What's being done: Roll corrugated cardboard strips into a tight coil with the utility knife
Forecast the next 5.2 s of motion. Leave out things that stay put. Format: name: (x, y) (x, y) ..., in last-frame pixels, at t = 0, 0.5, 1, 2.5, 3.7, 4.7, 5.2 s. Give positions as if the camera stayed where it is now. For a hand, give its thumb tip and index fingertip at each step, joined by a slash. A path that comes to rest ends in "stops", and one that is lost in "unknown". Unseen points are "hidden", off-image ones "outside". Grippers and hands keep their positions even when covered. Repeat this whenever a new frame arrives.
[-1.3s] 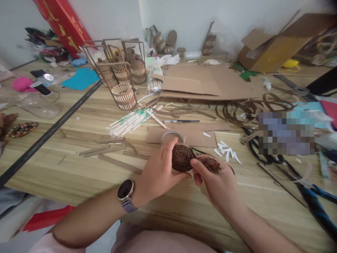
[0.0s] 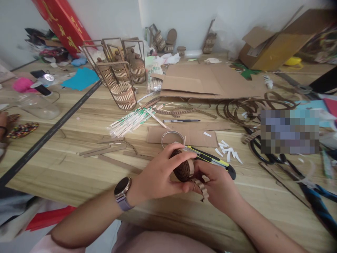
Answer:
coiled corrugated cardboard disc: (184, 167) (171, 154) (176, 178) (182, 181) (179, 161) (180, 163) (180, 165)
short white tape piece: hidden hidden hidden hidden (199, 160) (192, 160) (191, 161)
left hand: (193, 187)/(198, 157) (178, 166)/(182, 140) (179, 201)/(183, 166) (187, 205)/(186, 170) (190, 182)/(186, 148) (194, 184)/(188, 151) (193, 184)/(188, 156)
right hand: (177, 182)/(201, 185) (193, 152)/(187, 152) (184, 152)/(179, 152) (194, 151)/(191, 153) (200, 162)/(199, 160) (190, 165)/(194, 158) (187, 165)/(192, 156)

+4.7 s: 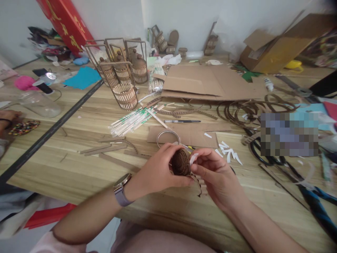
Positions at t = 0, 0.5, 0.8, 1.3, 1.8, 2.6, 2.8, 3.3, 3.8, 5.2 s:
coiled corrugated cardboard disc: (181, 162) (181, 165) (183, 168) (184, 169) (183, 167) (184, 172) (182, 168) (178, 159) stops
short white tape piece: (193, 160) (192, 160) (193, 169) (193, 172) (192, 162) (192, 166) (191, 165) (186, 157) (186, 159) (186, 160)
left hand: (194, 184)/(189, 151) (193, 184)/(189, 156) (195, 189)/(191, 158) (192, 187)/(192, 157) (183, 175)/(189, 152) (191, 188)/(197, 160) (192, 183)/(194, 156) (181, 170)/(186, 147) stops
right hand: (191, 165)/(195, 158) (188, 164)/(193, 156) (195, 159)/(196, 159) (194, 159)/(194, 159) (190, 162)/(190, 152) (189, 173)/(186, 151) (186, 180)/(185, 146) (192, 164)/(186, 165) (190, 166)/(186, 169) (192, 166)/(187, 169)

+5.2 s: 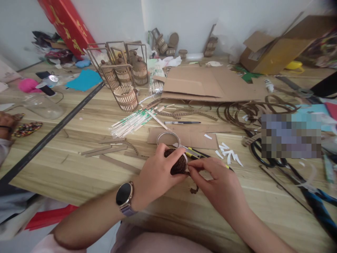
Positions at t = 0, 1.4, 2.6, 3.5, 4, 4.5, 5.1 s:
coiled corrugated cardboard disc: (177, 162) (181, 167) (179, 161) (187, 173) (189, 171) (183, 170) (173, 150)
left hand: (183, 172)/(185, 149) (178, 178)/(184, 151) (188, 176)/(184, 147) (191, 180)/(198, 159) (191, 183)/(201, 161) (199, 198)/(200, 159) (181, 166)/(175, 134)
right hand: (192, 167)/(187, 170) (239, 148)/(241, 150) (207, 176)/(204, 180) (197, 173)/(203, 166) (198, 171)/(186, 151) (188, 171)/(181, 153) (188, 154)/(183, 152)

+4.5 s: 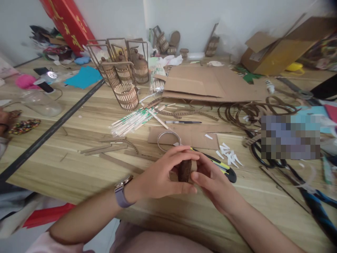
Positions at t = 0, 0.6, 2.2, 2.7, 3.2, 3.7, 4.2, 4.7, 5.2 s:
coiled corrugated cardboard disc: (185, 170) (174, 150) (174, 173) (174, 174) (177, 176) (177, 174) (179, 177) (180, 178) (181, 182)
thin tape roll ring: (169, 142) (169, 142) (177, 145) (177, 145) (180, 143) (182, 141) (179, 143) (179, 143) (182, 145)
left hand: (200, 198)/(201, 159) (182, 166)/(177, 134) (177, 198)/(183, 159) (178, 200)/(182, 160) (182, 203)/(185, 161) (183, 200)/(185, 159) (183, 199)/(186, 160) (185, 201)/(186, 162) (185, 207)/(187, 162)
right hand: (190, 171)/(182, 153) (189, 154)/(184, 152) unknown

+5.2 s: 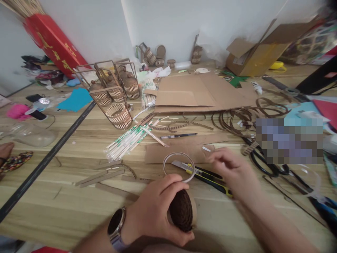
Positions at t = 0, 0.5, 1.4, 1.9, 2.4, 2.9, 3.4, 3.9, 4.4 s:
coiled corrugated cardboard disc: (183, 210) (178, 186) (178, 185) (178, 186) (179, 190) (179, 192) (185, 200) (182, 195) (183, 195)
thin tape roll ring: (179, 167) (169, 160) stops
short white tape piece: hidden (195, 183) (188, 189) (188, 190) (187, 192) (189, 191) (190, 192) (190, 195) (192, 197)
left hand: (191, 240)/(187, 185) (193, 209)/(180, 167) (194, 209)/(179, 166) (196, 213)/(180, 167) (195, 213)/(181, 170) (195, 212)/(181, 172) (200, 222)/(189, 176) (200, 221)/(186, 173) (197, 216)/(187, 173)
right hand: (209, 158)/(211, 162) (196, 183)/(194, 183) (190, 186)/(191, 187) (189, 186)/(189, 187) (188, 188)/(187, 186) (189, 192)/(187, 188) (192, 193)/(187, 179) (189, 198)/(182, 175) (193, 184)/(184, 174)

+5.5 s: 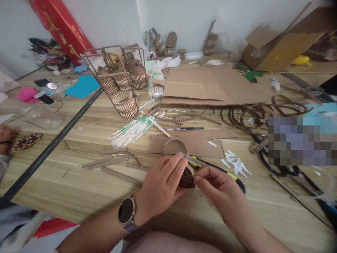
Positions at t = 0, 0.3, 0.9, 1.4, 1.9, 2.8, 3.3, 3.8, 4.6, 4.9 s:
coiled corrugated cardboard disc: (186, 177) (187, 178) (185, 175) (185, 173) (188, 176) (176, 168) (176, 172) (181, 174) (180, 198) (179, 187)
corrugated cardboard strip: (181, 119) (181, 119) (181, 119) (181, 119) (181, 119) (181, 119) (181, 119) (181, 118) (248, 180) (262, 152)
left hand: (188, 182)/(188, 159) (189, 184)/(189, 160) (187, 180)/(186, 159) (181, 174)/(188, 161) (185, 178)/(188, 160) (182, 181)/(183, 159) (179, 183)/(185, 163) (186, 190)/(189, 163) (178, 239)/(198, 185) (184, 211)/(202, 177)
right hand: (193, 175)/(196, 184) (193, 177)/(196, 185) (194, 173)/(193, 178) (196, 175)/(193, 179) (200, 177)/(202, 185) (238, 148)/(229, 145) (209, 145)/(208, 147) (190, 120)/(188, 122) (199, 183)/(180, 167) (210, 165)/(197, 156)

